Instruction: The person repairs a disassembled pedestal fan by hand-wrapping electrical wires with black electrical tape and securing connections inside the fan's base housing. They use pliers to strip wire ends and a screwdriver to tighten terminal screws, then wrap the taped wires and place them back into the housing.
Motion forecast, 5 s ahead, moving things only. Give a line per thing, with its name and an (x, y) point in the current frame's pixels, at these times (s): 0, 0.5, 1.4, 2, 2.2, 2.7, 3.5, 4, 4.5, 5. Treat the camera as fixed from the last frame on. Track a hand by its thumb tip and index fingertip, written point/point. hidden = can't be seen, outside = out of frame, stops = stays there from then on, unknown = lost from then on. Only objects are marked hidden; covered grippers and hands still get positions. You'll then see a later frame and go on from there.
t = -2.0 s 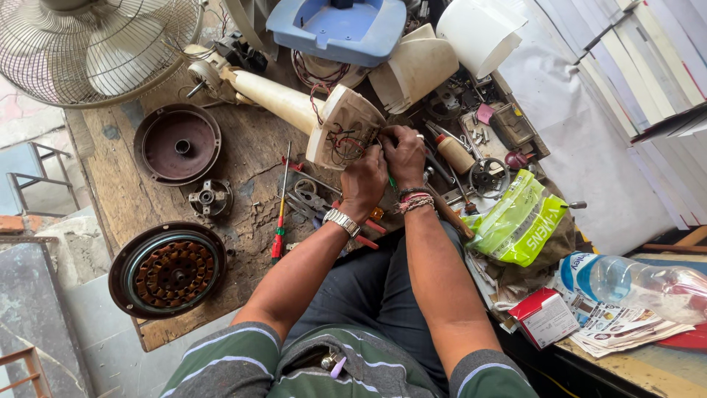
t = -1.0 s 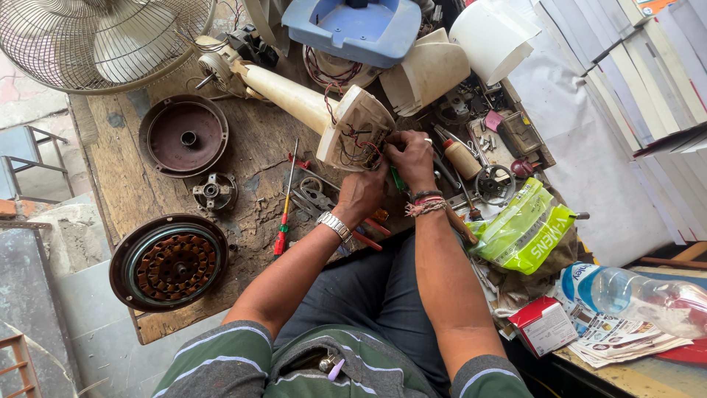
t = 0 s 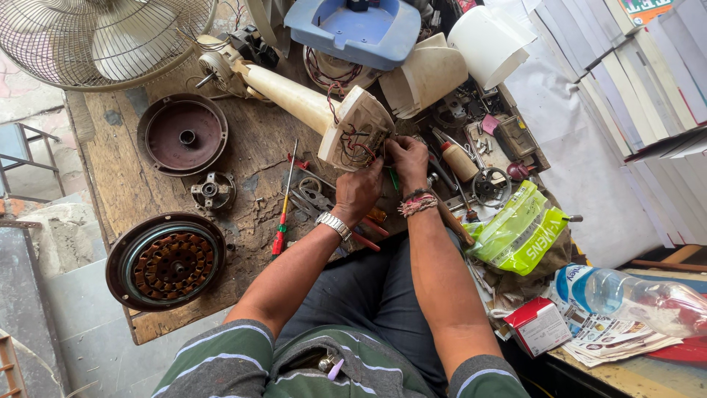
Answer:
cream fan stand with wired base housing: (320, 114) (319, 114) (320, 113) (319, 112) (318, 113) (320, 116) (325, 119) (331, 122) (340, 123) (339, 124)
left hand: (381, 171)/(382, 162) (383, 172)/(383, 156) (378, 182)/(381, 172) (374, 183)/(376, 171) (373, 184)/(375, 174) (381, 209)/(389, 177) (364, 227)/(371, 203) (332, 169)/(317, 153) (352, 179)/(342, 154) (351, 182)/(342, 157)

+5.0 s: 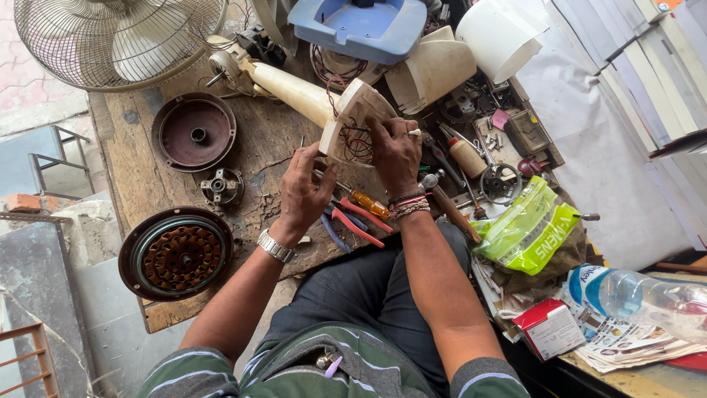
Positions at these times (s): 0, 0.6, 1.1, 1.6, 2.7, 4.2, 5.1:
cream fan stand with wired base housing: (321, 107) (328, 104) (333, 105) (335, 120) stops
thin piece of silver wire: hidden hidden hidden (183, 38) (221, 73) (237, 110) (240, 116)
left hand: (335, 167)/(324, 142) (341, 163)/(330, 143) (306, 141)/(306, 126) (177, 41)/(165, 24) (197, 70)/(205, 67) (230, 115)/(235, 119) (236, 126)/(240, 129)
right hand: (374, 132)/(368, 116) (387, 123)/(386, 122) (379, 133)/(386, 121) (394, 144)/(404, 133) (398, 146)/(401, 142) (421, 138)/(430, 134) (417, 150)/(419, 146)

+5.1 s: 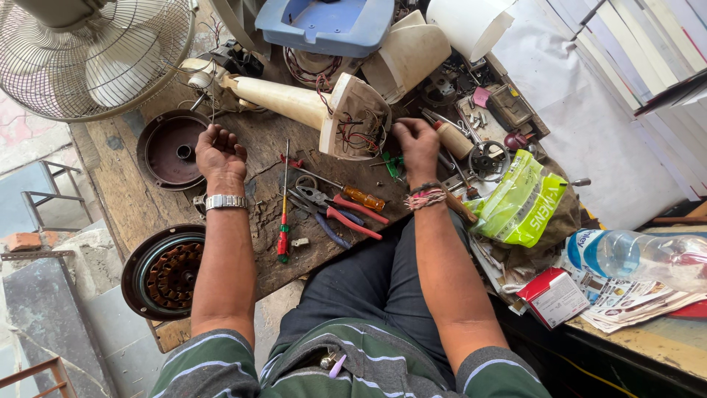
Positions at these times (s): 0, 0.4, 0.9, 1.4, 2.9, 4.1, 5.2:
thin piece of silver wire: (213, 114) (215, 115) (215, 117) (220, 117) (217, 116) hidden (363, 188)
left hand: (211, 125)/(215, 128) (213, 124)/(219, 127) (213, 128)/(220, 130) (218, 128)/(224, 130) (213, 128)/(219, 130) (380, 181)/(374, 162) (355, 190)/(360, 195)
right hand: (397, 125)/(399, 121) (395, 127)/(395, 121) (381, 144)/(388, 149) (392, 139)/(392, 131) (402, 136)/(400, 133) (393, 152)/(387, 145) (381, 171)/(378, 172)

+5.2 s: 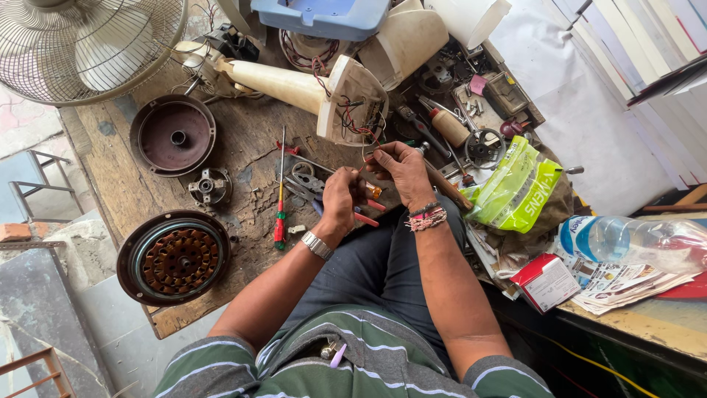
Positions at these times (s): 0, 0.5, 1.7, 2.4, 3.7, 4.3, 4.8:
thin piece of silver wire: (360, 168) (355, 167) (364, 152) (370, 157) (372, 151) (369, 146) (365, 152)
left hand: (353, 170)/(358, 175) (346, 172)/(354, 181) (366, 156)/(361, 160) (371, 178)/(364, 161) (372, 150)/(375, 154) (367, 143)/(368, 144) (362, 150)/(362, 152)
right hand: (378, 151)/(376, 153) (375, 157)/(372, 155) (370, 162)/(365, 157) (375, 156)/(376, 153) (380, 162)/(380, 155) (374, 152)/(383, 156) (368, 160)/(373, 154)

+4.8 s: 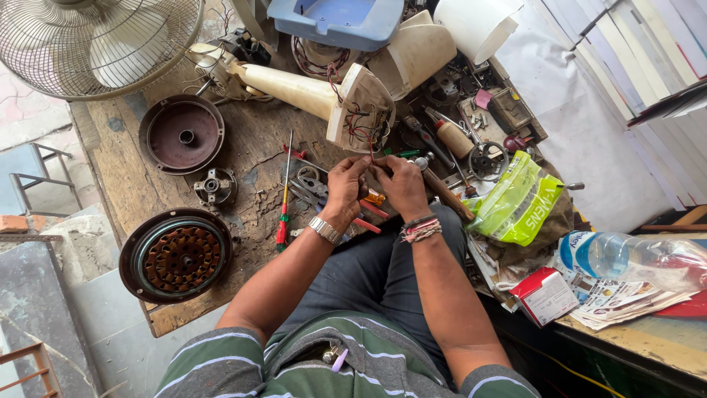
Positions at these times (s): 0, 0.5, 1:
left hand: (367, 158)/(367, 159) (339, 176)/(341, 178) (281, 202)/(280, 199)
right hand: (373, 167)/(378, 161) (401, 156)/(405, 153) (403, 159)/(403, 143)

